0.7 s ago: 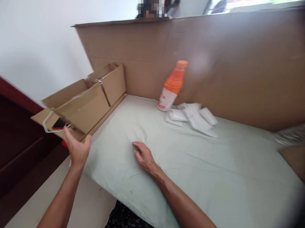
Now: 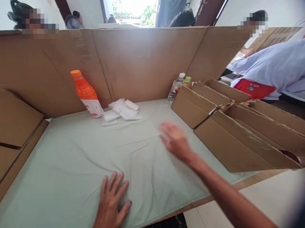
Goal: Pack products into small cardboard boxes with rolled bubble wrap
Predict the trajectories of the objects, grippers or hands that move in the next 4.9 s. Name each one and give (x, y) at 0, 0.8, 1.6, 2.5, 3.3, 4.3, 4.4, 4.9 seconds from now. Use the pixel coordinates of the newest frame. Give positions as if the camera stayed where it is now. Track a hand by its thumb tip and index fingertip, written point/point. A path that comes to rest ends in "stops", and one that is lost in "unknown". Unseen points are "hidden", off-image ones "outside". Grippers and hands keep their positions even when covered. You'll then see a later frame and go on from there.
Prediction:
cardboard box with purple-edged tissue packs: (196, 106) (143, 134) (110, 126) (106, 127) (111, 127) stops
long bubble wrap strip: (128, 113) (128, 113) (128, 113) (136, 111) (156, 151) (171, 171) (147, 165) (125, 166)
left hand: (126, 199)/(129, 183) (107, 184)/(98, 167) (101, 144)/(96, 141) (103, 147)/(97, 146) (119, 176)/(117, 167) (127, 169)/(123, 165) (114, 169)/(109, 164) (109, 178)/(112, 168)
right hand: (161, 136)/(157, 129) (152, 143)/(154, 139) (140, 140)/(134, 129) (137, 115)/(134, 115) (168, 164)/(165, 159) (195, 178)/(188, 164) (177, 166)/(174, 160) (136, 167)/(131, 157)

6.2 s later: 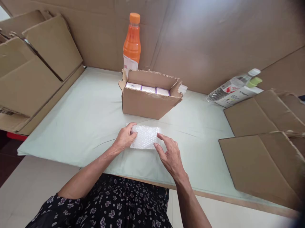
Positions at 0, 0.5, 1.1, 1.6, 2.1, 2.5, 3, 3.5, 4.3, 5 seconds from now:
cardboard box with purple-edged tissue packs: (150, 96) (150, 96) (150, 96) (150, 96) (150, 96) (150, 96) (125, 110) (93, 81) (79, 63) (79, 63)
cardboard box with snack bags: (264, 168) (264, 168) (264, 168) (264, 168) (264, 168) (264, 168) (264, 168) (264, 168) (264, 168) (284, 174)
long bubble wrap strip: (145, 137) (143, 135) (163, 108) (151, 90) (153, 85) (153, 85) (153, 85) (153, 85) (153, 85) hidden
left hand: (136, 132)/(137, 125) (129, 127)/(124, 118) (130, 107)/(130, 87) (132, 87)/(136, 85) unknown
right hand: (155, 144)/(155, 134) (159, 139)/(159, 134) (185, 114)/(189, 111) (170, 93)/(170, 92) (185, 80)/(180, 91) (167, 107)/(168, 103) (146, 112)/(146, 106) (119, 110)/(120, 100) (119, 112)/(116, 105) outside

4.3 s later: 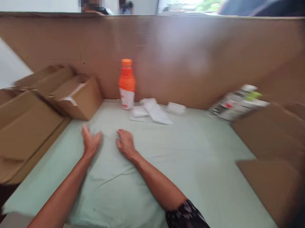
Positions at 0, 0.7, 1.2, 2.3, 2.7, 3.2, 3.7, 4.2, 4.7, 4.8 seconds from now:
cardboard box with snack bags: (276, 190) outside (198, 196) (140, 126) (143, 126) (146, 129) stops
bubble wrap strip: (156, 111) (156, 111) (156, 111) (168, 117) (196, 144) (167, 185) (153, 196) (148, 184) stops
left hand: (101, 131)/(84, 123) (132, 158)/(131, 150) (132, 175)/(126, 157) (130, 145)/(123, 139) (129, 144)/(121, 136) (161, 204)/(157, 185) (143, 209)/(141, 187) (129, 178)/(132, 165) (131, 186)/(135, 177) (129, 188)/(133, 179)
right hand: (117, 141)/(114, 133) outside outside/(218, 215) (170, 124)/(167, 121) (204, 159)/(199, 159) outside/(161, 221) (168, 165)/(169, 163) (161, 181)/(162, 167) (180, 182)/(182, 174) (173, 179)/(175, 173)

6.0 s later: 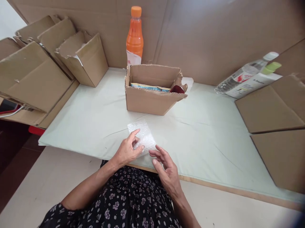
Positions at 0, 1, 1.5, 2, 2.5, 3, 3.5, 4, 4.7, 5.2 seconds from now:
cardboard box with snack bags: (153, 91) (153, 91) (153, 91) (153, 91) (153, 91) (156, 88) (157, 86) (174, 97) (67, 97) (77, 98)
bubble wrap strip: (142, 137) (142, 139) (141, 137) (139, 145) (159, 139) (155, 92) (63, 85) stops
left hand: (144, 146)/(140, 130) (140, 150)/(141, 138) (137, 142)/(137, 135) (135, 146)/(129, 134) (137, 121)/(138, 106) (134, 100)/(139, 98) (124, 100)/(121, 86) (147, 109)/(141, 97) (75, 118)/(58, 112) (84, 120)/(70, 116)
right hand: (154, 158)/(155, 145) (151, 149)/(145, 148) (146, 148)/(142, 145) (145, 149)/(141, 147) (164, 139)/(163, 137) (157, 86)/(163, 88) (205, 76)/(203, 77) (179, 111)/(181, 113) (91, 100)/(92, 86) (104, 106)/(101, 98)

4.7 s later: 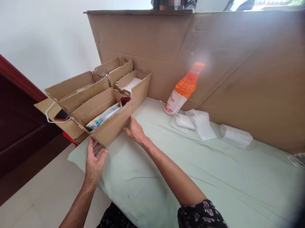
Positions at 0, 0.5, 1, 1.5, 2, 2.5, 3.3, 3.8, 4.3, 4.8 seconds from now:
cardboard box with white product carton: outside outside outside outside outside (229, 185) (207, 142) (209, 142) (223, 147) (223, 147)
bubble wrap strip: (236, 136) (236, 136) (236, 136) (236, 136) (236, 136) (236, 136) (251, 143) (253, 144) outside outside
left hand: (107, 147)/(94, 135) (114, 151)/(101, 140) (180, 204)/(184, 197) (185, 205)/(194, 204) (194, 217)/(191, 191) (186, 185)/(181, 173) (182, 152)/(176, 147) (182, 152)/(177, 147) (187, 165)/(178, 145) outside
right hand: (125, 128)/(130, 115) (134, 136)/(133, 127) (210, 200)/(207, 190) unknown

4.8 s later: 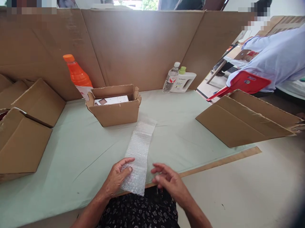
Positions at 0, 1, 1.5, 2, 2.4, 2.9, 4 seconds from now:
bubble wrap strip: (139, 155) (141, 140) (138, 146) (138, 148) (139, 151) (136, 155) (136, 87)
left hand: (135, 166)/(134, 159) (132, 149)/(129, 142) (131, 161)/(133, 153) (129, 163)/(132, 154) (134, 163)/(136, 151) (131, 163)/(122, 150) (116, 155)/(117, 144)
right hand: (155, 173)/(152, 163) (145, 169)/(141, 162) (149, 167)/(145, 160) (145, 163)/(140, 157) (145, 162)/(139, 157) (144, 164)/(139, 159) (140, 89)/(142, 86)

